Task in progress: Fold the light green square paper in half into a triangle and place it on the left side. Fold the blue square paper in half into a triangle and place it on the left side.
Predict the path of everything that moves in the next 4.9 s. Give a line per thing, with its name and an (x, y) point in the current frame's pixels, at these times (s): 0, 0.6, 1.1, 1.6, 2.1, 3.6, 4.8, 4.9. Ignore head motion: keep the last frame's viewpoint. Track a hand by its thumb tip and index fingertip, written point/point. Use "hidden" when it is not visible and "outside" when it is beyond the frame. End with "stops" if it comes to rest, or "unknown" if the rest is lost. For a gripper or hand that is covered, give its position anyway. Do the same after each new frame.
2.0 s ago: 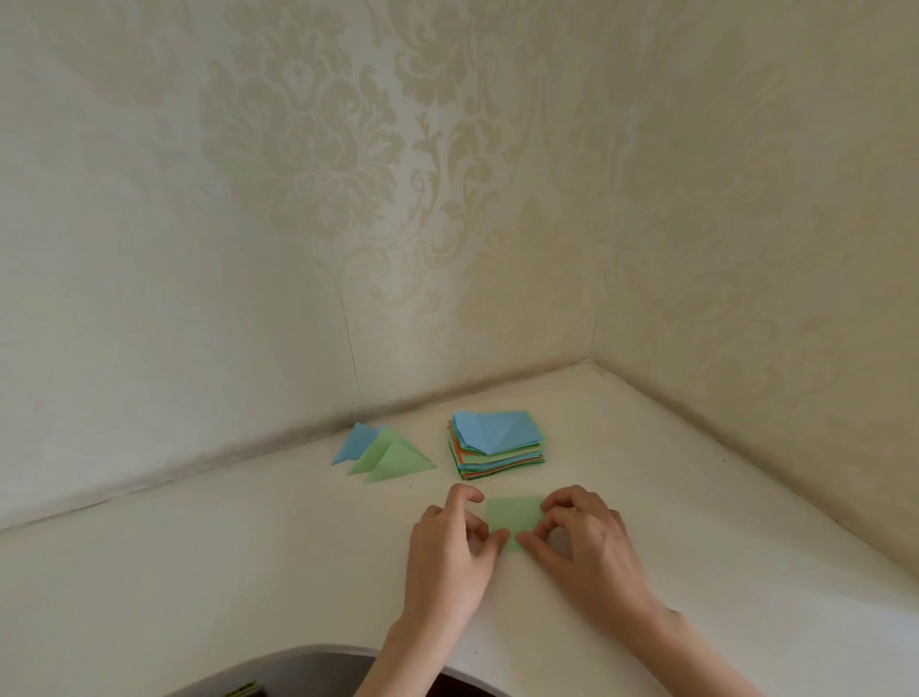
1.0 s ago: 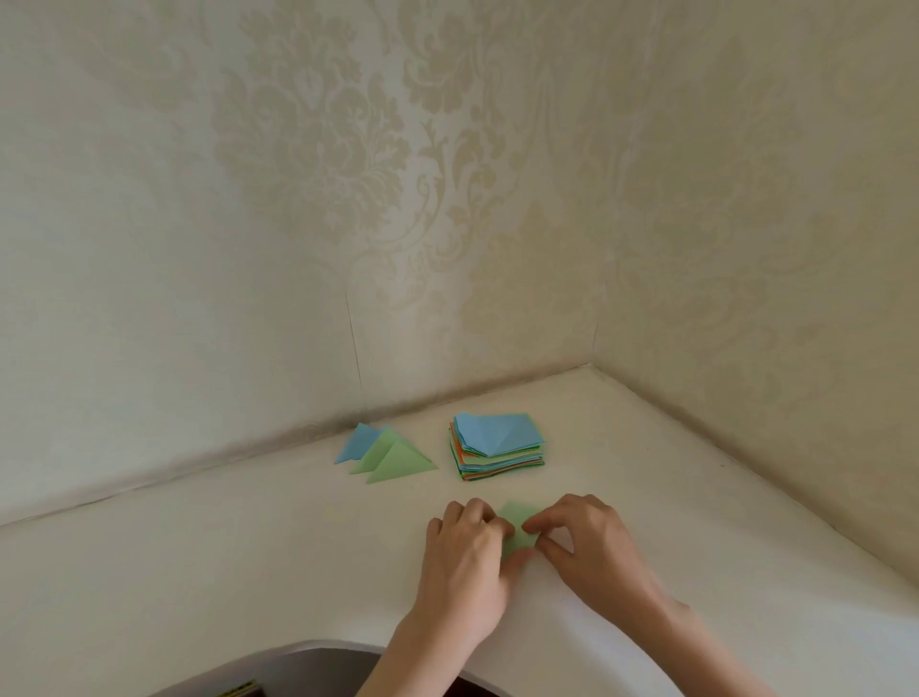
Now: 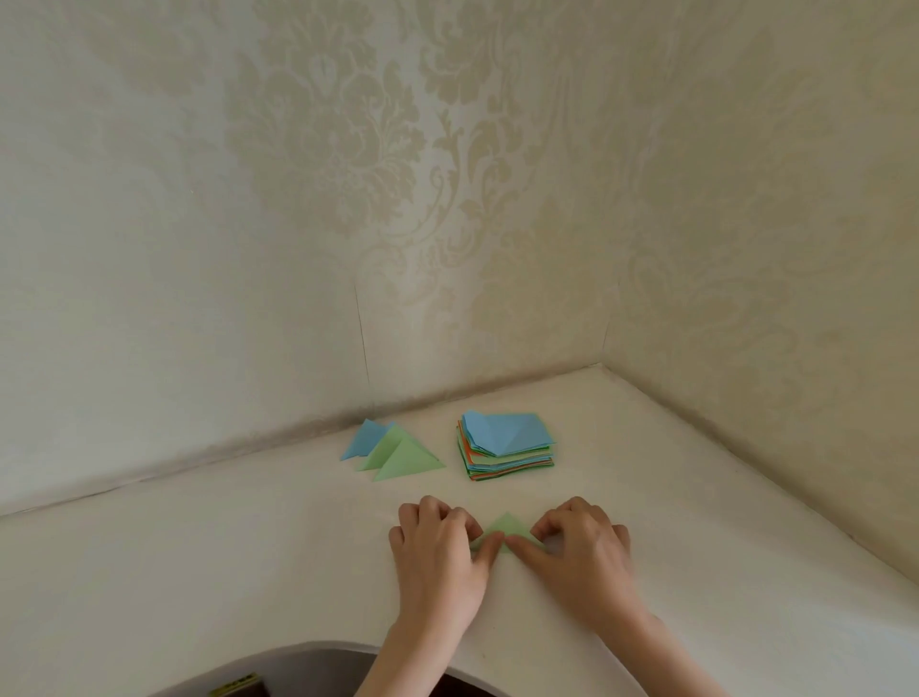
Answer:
light green square paper: (508, 530) (506, 539) (503, 533) (409, 460) stops
blue square paper: (507, 433) (507, 433) (507, 433) (499, 426) (496, 428) (532, 533) stops
left hand: (506, 540)/(480, 543) (468, 525)/(475, 511) (485, 520)/(483, 507) (401, 464)/(392, 461) (427, 462)/(410, 446) (509, 549)/(517, 536) (526, 553)/(523, 533) (530, 552)/(523, 527)
right hand: (506, 532)/(532, 535) (532, 547)/(542, 538) (522, 520)/(533, 512) (488, 457)/(492, 442) (495, 454)/(498, 454) (542, 565)/(536, 536) (542, 569)/(552, 566) (543, 559)/(556, 565)

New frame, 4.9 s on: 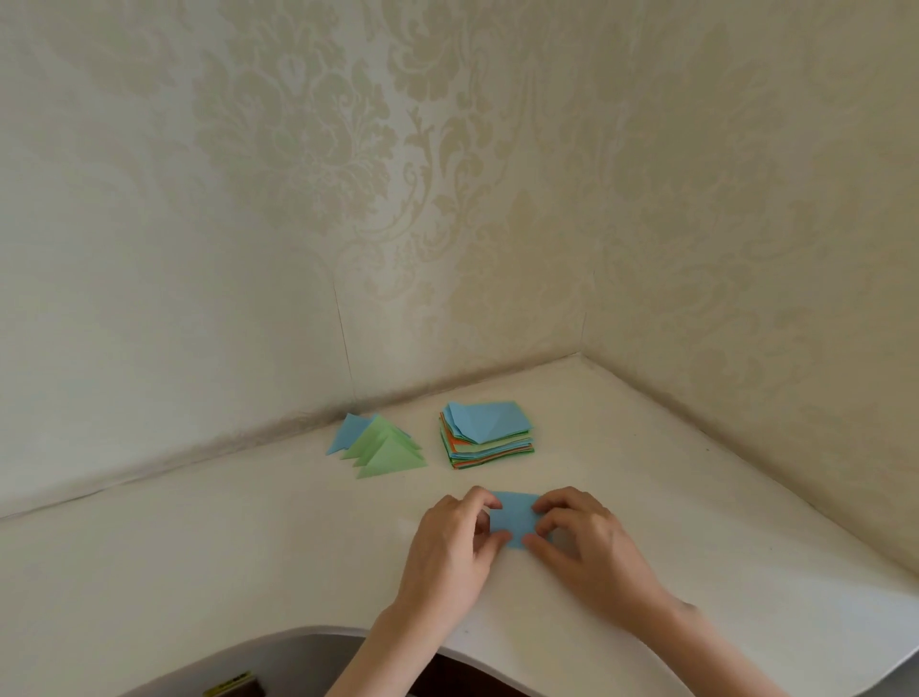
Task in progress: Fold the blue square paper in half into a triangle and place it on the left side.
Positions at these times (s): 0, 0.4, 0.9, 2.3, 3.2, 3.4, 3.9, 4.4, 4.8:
blue square paper: (517, 519) (520, 514) (524, 520) (507, 531) (475, 499) (408, 467) (397, 465) stops
blue square paper: (490, 421) (490, 421) (490, 421) (490, 421) (490, 421) (490, 421) (479, 418) (520, 456) (542, 514)
left hand: (510, 533)/(503, 510) (519, 528)/(498, 497) (494, 519)/(511, 520) (486, 517)/(467, 510) (460, 486)/(461, 477) (396, 462)/(393, 457) (386, 466)/(376, 449) (488, 499)/(482, 468) (525, 550)/(520, 540)
right hand: (523, 539)/(536, 545) (522, 539)/(538, 521) (550, 532)/(531, 494) (526, 536)/(543, 525) (517, 478)/(519, 473) (485, 439)/(486, 421) (477, 450)/(476, 451) (526, 479)/(536, 476) (533, 553)/(538, 559)

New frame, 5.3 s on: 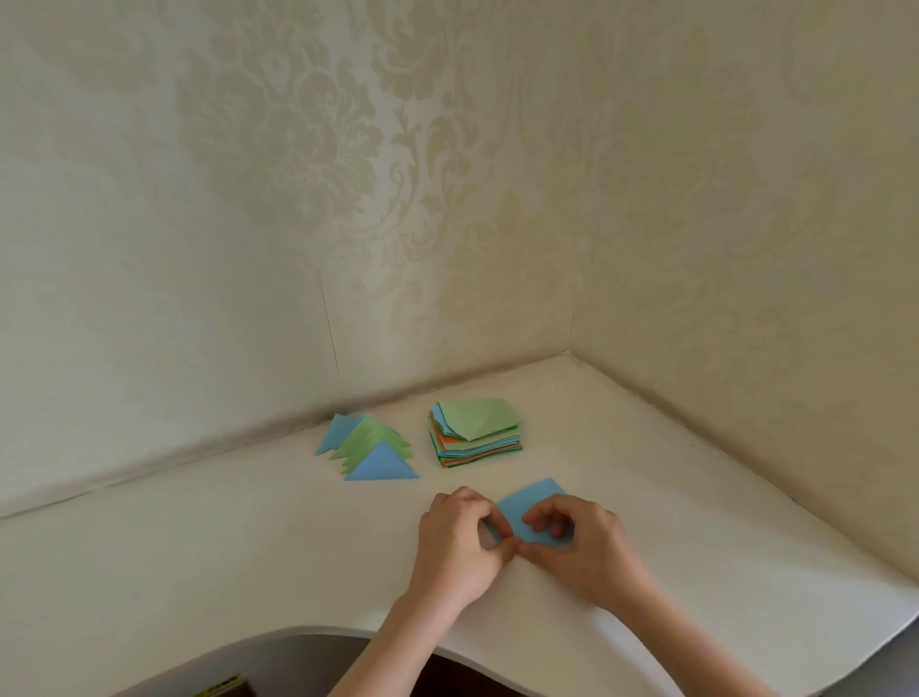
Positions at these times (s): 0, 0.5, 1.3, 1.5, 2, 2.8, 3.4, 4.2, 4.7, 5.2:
blue square paper: (528, 510) (524, 514) (518, 518) (515, 519) (515, 517) (530, 525) (510, 530) (507, 531) (512, 535) (393, 475)
left hand: (522, 535)/(510, 535) (504, 533)/(507, 521) (502, 546)/(508, 544) (513, 539)/(498, 535) (501, 522)/(477, 517) (549, 580)/(518, 557) (490, 530)/(479, 532) (468, 523)/(463, 513) (506, 521)/(496, 489) (380, 471)/(376, 463)
right hand: (519, 550)/(527, 527) (527, 548)/(529, 531) (537, 556)/(538, 557) (528, 557)/(538, 553) (522, 541)/(536, 519) (545, 537)/(524, 532) (531, 532)/(532, 531) (546, 541)/(553, 536) (545, 540)/(550, 538) (472, 434)/(476, 413)

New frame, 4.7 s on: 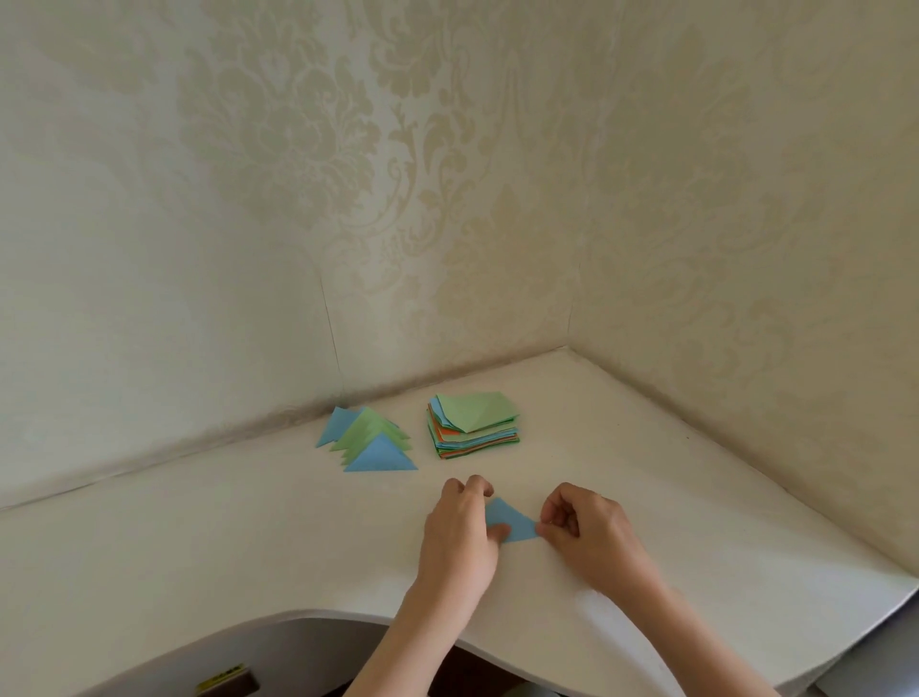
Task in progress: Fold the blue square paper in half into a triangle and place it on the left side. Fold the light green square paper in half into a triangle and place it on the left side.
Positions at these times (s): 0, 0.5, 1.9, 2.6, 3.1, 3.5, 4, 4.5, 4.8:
blue square paper: (507, 523) (392, 466) stops
light green square paper: (477, 411) (477, 411) (539, 501) (537, 501) (533, 506) (525, 503) stops
left hand: (502, 510)/(492, 480) (379, 462)/(375, 454) (531, 548)/(522, 535) (529, 536)/(524, 528) (512, 534)/(524, 511) (500, 528)/(520, 507) (523, 520)/(515, 524) (520, 515)/(493, 509) (498, 517)/(497, 508)
right hand: (540, 529)/(545, 526) (469, 426)/(473, 406) (527, 540)/(536, 544) (529, 542)/(533, 516) (533, 539)/(538, 526) (531, 529)/(540, 533) (538, 547)/(545, 538) (531, 529)/(551, 523) (544, 529)/(541, 499)

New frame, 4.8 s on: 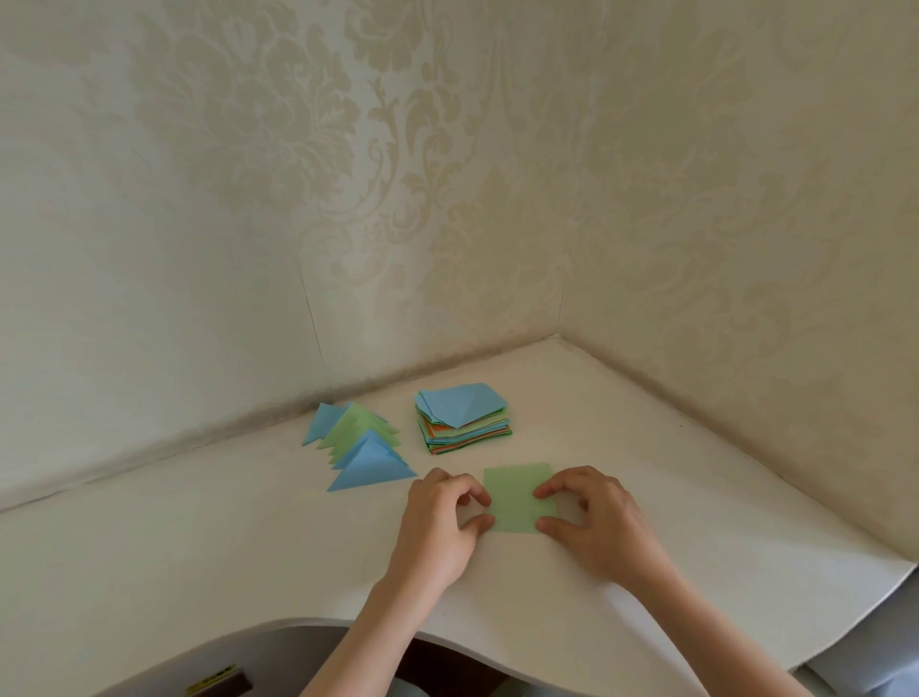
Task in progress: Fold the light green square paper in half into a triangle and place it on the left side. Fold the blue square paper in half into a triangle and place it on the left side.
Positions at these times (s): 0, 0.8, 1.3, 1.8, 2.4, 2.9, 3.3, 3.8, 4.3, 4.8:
light green square paper: (518, 497) (530, 513) (519, 514) (520, 519) (526, 521) (414, 483) (381, 480) (392, 479) (379, 483) (379, 483)
blue square paper: (465, 402) (465, 402) (465, 402) (465, 402) (465, 402) (465, 402) (452, 400) (465, 405) (534, 490) (532, 490)
left hand: (492, 512)/(491, 504) (510, 541)/(514, 539) (509, 515)/(482, 522) (496, 503)/(476, 500) (524, 531)/(503, 503) (397, 472)/(398, 462) (367, 484)/(359, 465) (378, 480)/(375, 459) (526, 534)/(521, 512) (519, 526)/(515, 525)
right hand: (538, 524)/(535, 493) (541, 527)/(538, 501) (525, 510)/(555, 530) (532, 525)/(551, 508) (556, 530)/(560, 526) (489, 441)/(488, 430) (447, 423)/(446, 415) (474, 420)/(485, 418) (526, 536)/(538, 534) (522, 532)/(533, 534)

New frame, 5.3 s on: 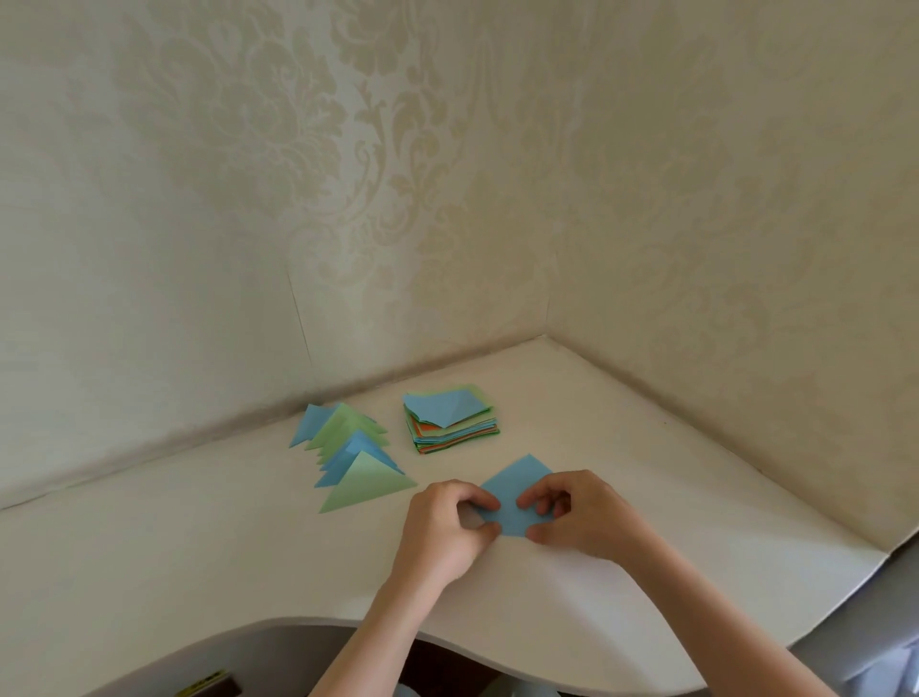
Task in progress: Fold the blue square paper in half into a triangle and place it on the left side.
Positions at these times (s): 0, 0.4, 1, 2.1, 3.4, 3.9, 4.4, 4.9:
blue square paper: (515, 496) (508, 495) (507, 501) (522, 513) (499, 513) (504, 515) (418, 492) (376, 493)
left hand: (496, 521)/(499, 502) (485, 536)/(506, 500) (506, 523)/(493, 522) (525, 523)/(508, 515) (476, 502)/(456, 500) (497, 501)/(479, 481) (399, 486)/(397, 485) (360, 504)/(350, 488)
right hand: (529, 531)/(519, 508) (507, 515)/(512, 523) (518, 539)/(534, 532) (553, 529)/(528, 512) (522, 518)/(539, 496) (534, 524)/(541, 513) (476, 432)/(474, 423) (435, 436)/(431, 434)

